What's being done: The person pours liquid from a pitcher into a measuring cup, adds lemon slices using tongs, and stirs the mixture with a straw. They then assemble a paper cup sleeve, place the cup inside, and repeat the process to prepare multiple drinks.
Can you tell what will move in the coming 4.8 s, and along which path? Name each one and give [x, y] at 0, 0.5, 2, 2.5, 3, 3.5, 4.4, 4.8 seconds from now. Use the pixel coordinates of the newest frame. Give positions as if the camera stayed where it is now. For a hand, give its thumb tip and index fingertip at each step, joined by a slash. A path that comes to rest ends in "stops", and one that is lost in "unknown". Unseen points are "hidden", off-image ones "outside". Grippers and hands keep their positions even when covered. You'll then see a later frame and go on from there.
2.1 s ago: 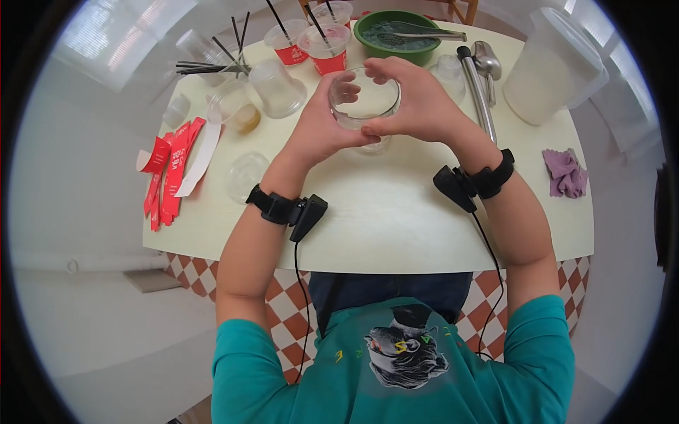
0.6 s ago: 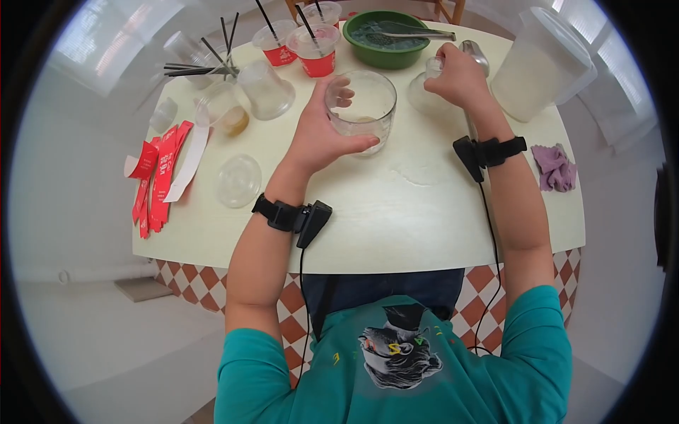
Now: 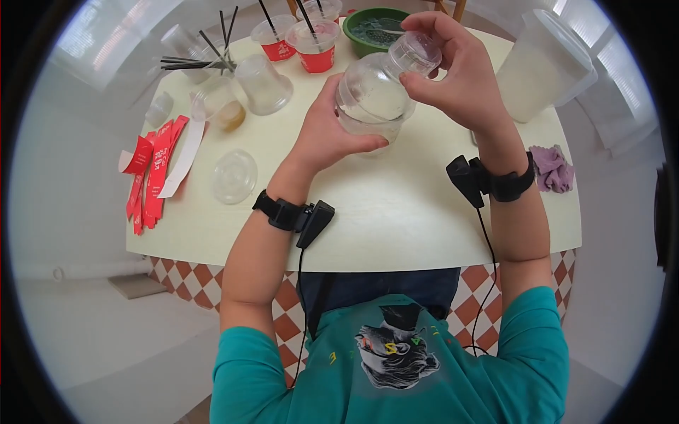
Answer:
clear shaker cup body: [371, 117] [372, 124] [401, 83] [415, 87] [417, 77] [435, 64] stops
clear domed shaker top: [388, 78] [366, 87] [432, 22] [421, 36] [427, 36] [447, 32] stops
clear plastic cup: [262, 83] [262, 83] [262, 83] [262, 83] [262, 83] [262, 83] [251, 55] [268, 26]
left hand: [386, 141]/[361, 76] [387, 144]/[367, 82] [321, 84]/[329, 77] [327, 87]/[332, 81] [342, 97]/[334, 86] [318, 88]/[303, 74] [252, 46]/[221, 33] [241, 30]/[216, 21]
right hand: [404, 74]/[403, 30] [377, 91]/[361, 39] [422, 65]/outside [414, 72]/outside [418, 67]/[443, 8] [433, 49]/outside [415, 55]/outside [389, 82]/[393, 41]

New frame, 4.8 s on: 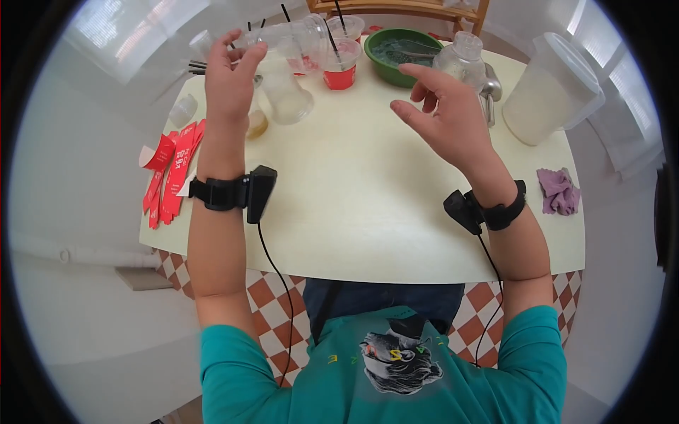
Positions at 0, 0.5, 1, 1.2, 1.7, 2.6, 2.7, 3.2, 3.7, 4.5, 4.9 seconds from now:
clear shaker cup body: [450, 83] [450, 83] [450, 83] [450, 83] [450, 83] [459, 89] [427, 115] [356, 150] [353, 157] [366, 134] [340, 117]
clear domed shaker top: [462, 57] [462, 57] [462, 57] [462, 57] [462, 57] [499, 43] [464, 57] [380, 102] [380, 102] [409, 73] [453, 75]
clear plastic cup: [292, 45] [372, 95] [373, 117] [371, 120] [374, 118] [368, 117] stops
left hand: [267, 47]/[244, 35] [349, 116]/[350, 104] [363, 137]/[359, 119] [362, 140]/[357, 117] [365, 148]/[348, 107] [352, 135]/[315, 74] [361, 161]/[333, 75] [382, 188]/[363, 93] [367, 197]/[369, 97] [372, 190]/[354, 90] [355, 163]/[325, 74]
right hand: [400, 105]/[405, 66] [403, 109]/[405, 108] [413, 124]/[407, 125] [406, 132]/[400, 134] [432, 76]/[461, 35] [461, 85]/[503, 20] [438, 118]/[473, 25] [360, 175]/[410, 37] [370, 175]/[410, 33] [394, 133]/[462, 19] [432, 91]/[467, 52]

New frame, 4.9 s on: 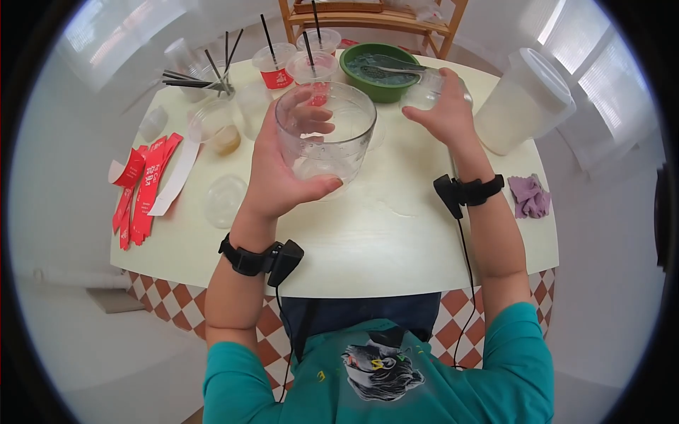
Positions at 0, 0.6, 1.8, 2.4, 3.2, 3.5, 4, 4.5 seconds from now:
clear shaker cup body: [326, 136] [315, 134] [310, 118] [344, 125] [334, 62] [316, 68] [291, 107] [313, 130]
clear domed shaker top: [430, 91] [422, 106] [434, 114] stops
clear plastic cup: [351, 135] [351, 135] [366, 130] [368, 143] [371, 144] [368, 134] [362, 134] [372, 116]
left hand: [343, 183]/[309, 90] [333, 173]/[298, 85] [315, 153]/[298, 79] [318, 125]/[364, 97] [363, 104]/[393, 95] [341, 99]/[376, 88] [315, 130]/[275, 77] [328, 153]/[299, 101]
right hand: [408, 107]/[443, 68] [412, 125]/[436, 86] [358, 162]/[372, 88] [357, 160]/[372, 97] [362, 165]/[376, 95] [363, 160]/[376, 91] [360, 161]/[373, 89] [366, 139]/[391, 86]

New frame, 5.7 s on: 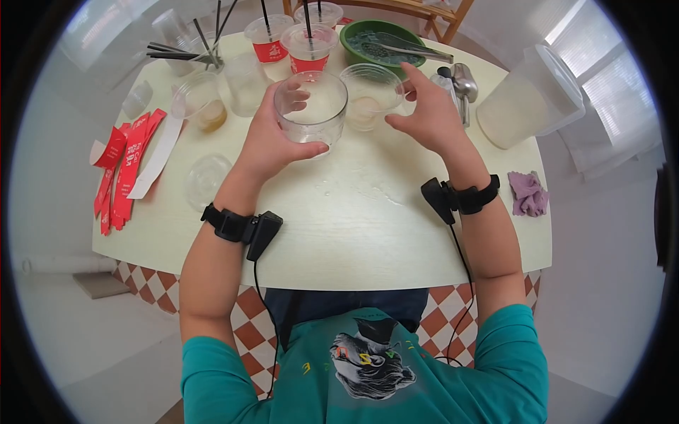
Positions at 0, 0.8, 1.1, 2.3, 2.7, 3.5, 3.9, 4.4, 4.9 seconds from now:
clear shaker cup body: [311, 112] [366, 145] [372, 146] [375, 159] [373, 161] [435, 96] [445, 98] stops
clear domed shaker top: [442, 85] [427, 103] [441, 84] [392, 124] [393, 124] [456, 66] stops
left hand: [323, 147]/[299, 82] [364, 193]/[358, 111] [371, 193]/[364, 112] [383, 193]/[373, 113] [382, 195]/[370, 111] [350, 147]/[337, 102] [231, 112]/[211, 89] [202, 138]/[186, 123] [227, 194]/[203, 148]
right hand: [391, 117]/[406, 70] [428, 98]/[446, 78] [452, 81]/[469, 52] [400, 141]/[392, 73] [392, 171]/[388, 64] [438, 85]/[470, 37] [441, 65]/[470, 39] [394, 109]/[401, 93] [384, 116]/[392, 99]

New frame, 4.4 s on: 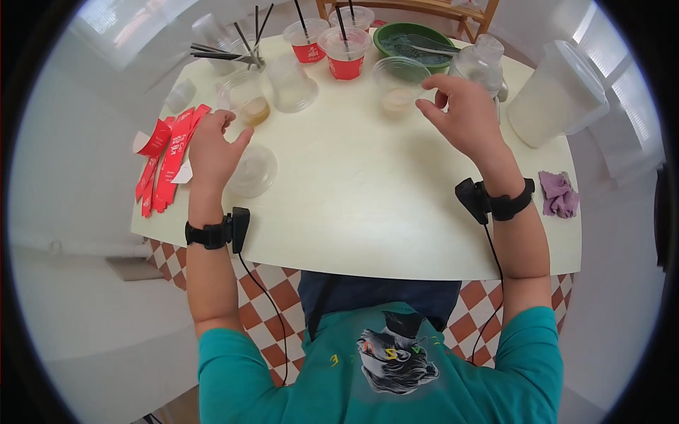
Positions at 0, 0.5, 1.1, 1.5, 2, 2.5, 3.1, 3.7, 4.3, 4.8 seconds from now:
clear plastic cup: [400, 84] [400, 84] [401, 86] [385, 96] [363, 124] [365, 127] [382, 129] [372, 130] stops
clear plastic cup lid: [253, 171] [256, 165] [261, 133] [347, 95] [373, 110] [374, 117] [386, 119] [375, 116] stops
black straw: [245, 42] [245, 42] [245, 42] [245, 42] [245, 42] [245, 42] [245, 42] [245, 42] [248, 45] [319, 45]
left hand: [246, 129]/[230, 116] [268, 181]/[247, 139] [278, 158]/[255, 108] [358, 127]/[341, 62] [376, 144]/[369, 78] [377, 148]/[373, 92] [397, 148]/[390, 92] [246, 22]/[230, 19] [239, 19]/[234, 20] outside
right hand: [421, 105]/[427, 90] [412, 111]/[420, 96] [415, 117]/[421, 97] [407, 122]/[404, 109] [401, 132]/[392, 108] [404, 129]/[388, 101] [385, 127]/[396, 92] stops

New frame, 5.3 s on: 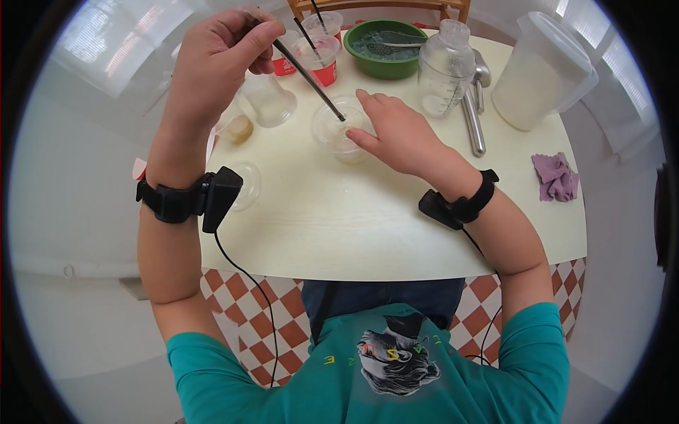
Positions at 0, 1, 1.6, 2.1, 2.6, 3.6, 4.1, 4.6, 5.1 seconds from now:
clear plastic cup: [344, 136] [342, 136] [344, 138] [353, 128] [362, 118] [361, 124] stops
clear plastic cup lid: [341, 122] [340, 123] [339, 126] [348, 114] [356, 103] [371, 89] [371, 89] hidden hidden
black straw: [304, 73] [329, 91] [313, 3] stops
red and white paper cup sleeve: hidden hidden hidden [195, 162] [183, 169] [431, 86] [420, 73] [398, 87] [388, 86]
left hand: [271, 27]/[276, 34] [328, 64]/[329, 67] [277, 74]/[280, 58] [194, 189]/[182, 172] [169, 188]/[166, 186] [323, 79]/[286, 20] [316, 6]/[345, 9] [375, 47]/[366, 57] [374, 50]/[369, 55]
right hand: [353, 134]/[363, 94] [351, 135]/[363, 97] [351, 135]/[361, 94] [356, 122]/[377, 85] [366, 106]/[390, 82] [532, 38]/[477, 9] [496, 37]/[471, 4] [551, 90]/outside [421, 99]/[406, 24]

